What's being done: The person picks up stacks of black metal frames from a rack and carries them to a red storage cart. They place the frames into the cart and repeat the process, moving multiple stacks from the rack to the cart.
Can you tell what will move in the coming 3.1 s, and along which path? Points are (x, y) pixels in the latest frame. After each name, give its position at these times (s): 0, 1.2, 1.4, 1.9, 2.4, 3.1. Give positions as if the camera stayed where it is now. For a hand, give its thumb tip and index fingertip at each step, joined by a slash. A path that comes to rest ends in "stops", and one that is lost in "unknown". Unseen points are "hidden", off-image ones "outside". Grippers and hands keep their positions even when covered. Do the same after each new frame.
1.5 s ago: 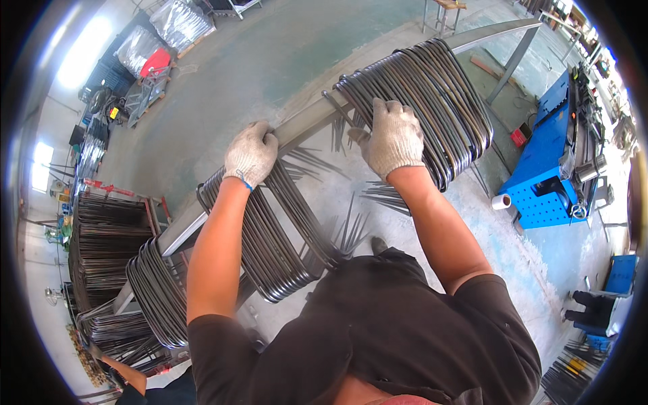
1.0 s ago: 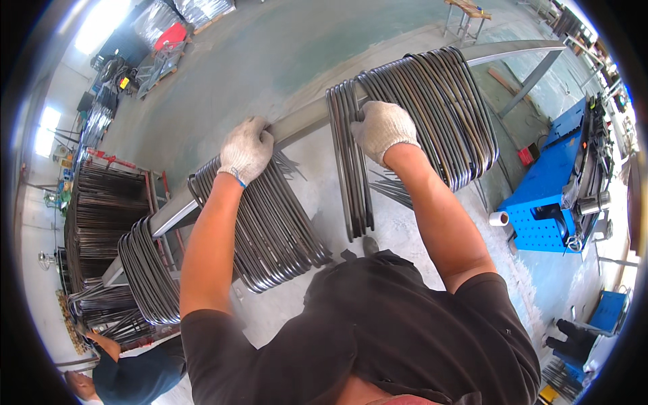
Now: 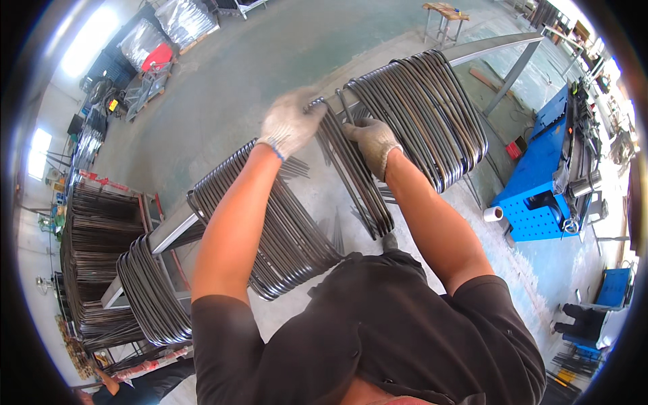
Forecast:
small bunch of black metal frames: hidden (375, 146) (360, 151) (334, 187) (342, 190) (333, 197)
left hand: (315, 106)/(312, 95) (280, 136)/(282, 127) (282, 118)/(279, 108) (308, 112)/(310, 106) (307, 114)/(310, 105) (304, 118)/(311, 103)
right hand: (345, 126)/(344, 129) (362, 122)/(372, 107) (351, 134)/(356, 120) (367, 162)/(352, 145) (380, 200)/(370, 183) (406, 171)/(401, 149)

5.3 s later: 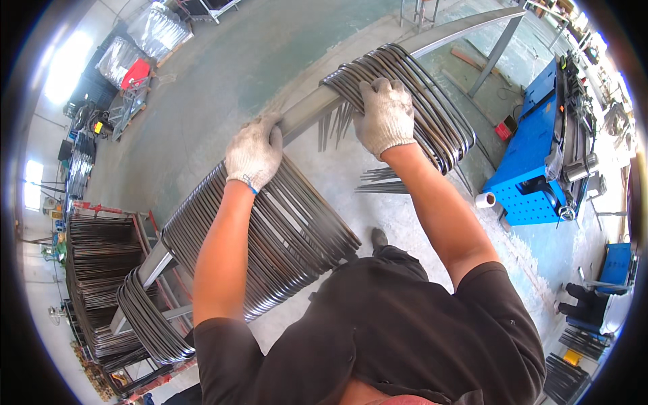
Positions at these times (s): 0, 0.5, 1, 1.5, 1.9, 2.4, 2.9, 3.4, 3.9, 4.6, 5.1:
small bunch of black metal frames: (364, 109) (334, 147) (316, 159) hidden hidden hidden hidden hidden hidden hidden hidden
small bunch of black metal frames: hidden hidden hidden (390, 99) (387, 98) (388, 100) (333, 145) (329, 170) hidden hidden hidden
small bunch of black metal frames: hidden hidden hidden hidden hidden hidden (426, 99) (426, 99) (411, 102) (410, 105) (383, 128)
left hand: (274, 129)/(277, 118) (273, 125)/(267, 112) (274, 124)/(264, 110) (287, 118)/(283, 110) (285, 119)/(280, 111) (286, 117)/(283, 110) (288, 114)/(279, 104) (292, 110)/(282, 103) stops
right hand: (359, 112)/(364, 90) (320, 149)/(333, 109) (304, 164)/(307, 121) (377, 111)/(379, 81) (376, 104)/(381, 81) (375, 99)/(383, 75) (325, 148)/(330, 116) (330, 156)/(322, 121) (412, 77)/(404, 65) (398, 75)/(393, 64) (363, 100)/(356, 88)

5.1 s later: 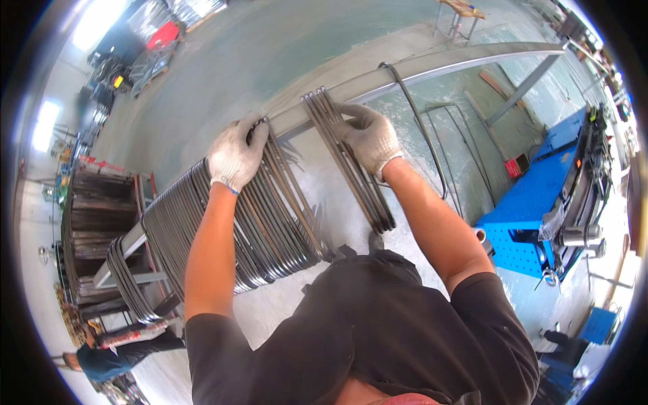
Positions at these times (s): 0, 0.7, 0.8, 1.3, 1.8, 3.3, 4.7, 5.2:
wide stack of black metal frames: (238, 218) (249, 212) (246, 210) (235, 210) (211, 228) (218, 225) (209, 223) (197, 229)
small bunch of black metal frames: (349, 160) (302, 181) hidden hidden hidden hidden hidden hidden
left hand: (262, 127)/(256, 118) (173, 262)/(165, 265) (178, 263)/(176, 261) (172, 266)/(178, 251) (163, 278)/(168, 267) (159, 260)/(168, 248) (160, 264)/(169, 247) (156, 284)/(168, 272)
right hand: (334, 127)/(336, 110) (293, 175)/(288, 161) (295, 172)/(289, 162) (282, 174)/(281, 160) (231, 208)/(231, 194) (239, 193)/(239, 177) (242, 190)/(253, 175) (197, 243)/(201, 218)

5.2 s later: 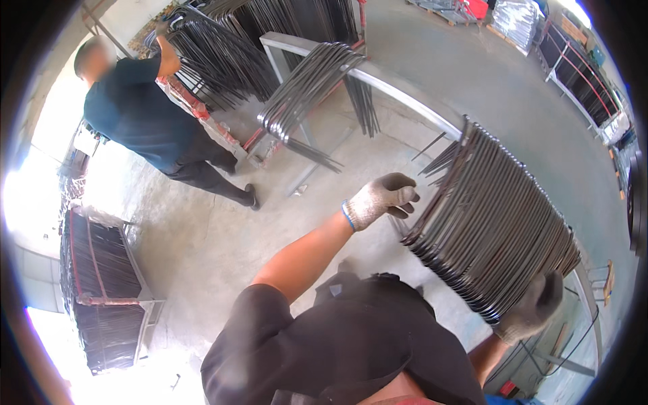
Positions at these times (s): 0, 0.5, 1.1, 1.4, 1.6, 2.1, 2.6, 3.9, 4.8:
stack of black metal frames: (307, 89) (307, 89) (274, 70) (232, 61) (222, 46) (221, 16) (200, 18) (187, 31) (200, 17)
wide stack of black metal frames: (491, 223) (490, 199) stops
left hand: (411, 188)/(412, 187) (289, 175)/(274, 162) (254, 161)/(250, 159) (210, 133)/(205, 130) (182, 104)/(178, 101) (181, 77)/(180, 75) (178, 80)/(179, 79) stops
right hand: (538, 277)/(554, 272) (362, 93)/(348, 93) (292, 58)/(287, 50) (254, 38)/(251, 35) (245, 24)/(241, 24) outside outside (197, 12)/(194, 15) (189, 14)/(185, 16)

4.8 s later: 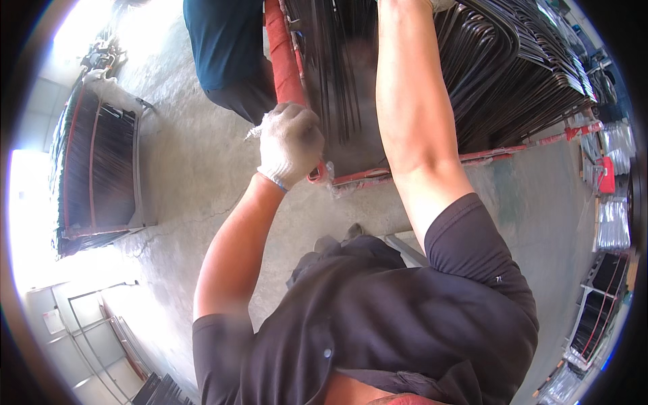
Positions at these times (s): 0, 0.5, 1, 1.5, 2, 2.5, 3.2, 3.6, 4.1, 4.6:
stack of black metal frames: (471, 15) (427, 8) (369, 0) (388, 5) hidden hidden hidden hidden hidden hidden
left hand: (306, 129)/(311, 124) (305, 131)/(313, 127) (301, 135)/(309, 127) (306, 133)/(315, 124) (288, 120)/(288, 114) (354, 188)/(356, 173) outside outside stops
right hand: outside outside outside outside (347, 194)/(357, 187) outside outside outside outside outside

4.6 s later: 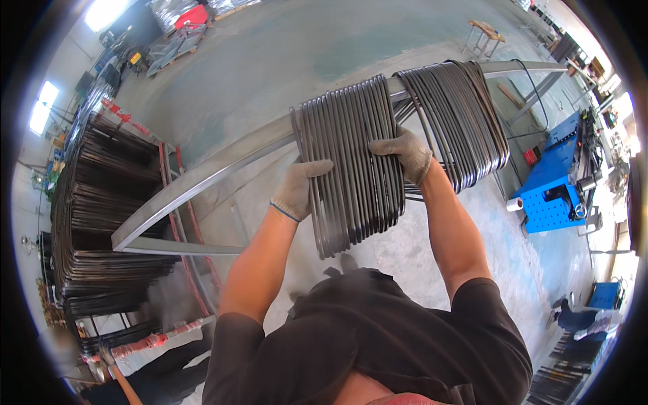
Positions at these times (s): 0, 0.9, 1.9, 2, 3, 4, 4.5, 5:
stack of black metal frames: (351, 164) (330, 173) (152, 263) (148, 266) (100, 305) hidden hidden hidden
stack of black metal frames: hidden hidden hidden hidden hidden (413, 138) (392, 141) (376, 142)
left hand: (329, 163)/(339, 150) (322, 165)/(332, 150) (161, 296)/(147, 285) (159, 300)/(142, 290) (128, 325)/(121, 324) (137, 316)/(136, 316) (301, 197)/(312, 187) (399, 158)/(391, 152)
right hand: (373, 146)/(368, 136) (361, 140)/(346, 142) (125, 212)/(124, 212) (119, 216)/(118, 216) (80, 295)/(80, 297) (451, 93)/(456, 101) (404, 108)/(401, 121) (378, 129)/(351, 125)

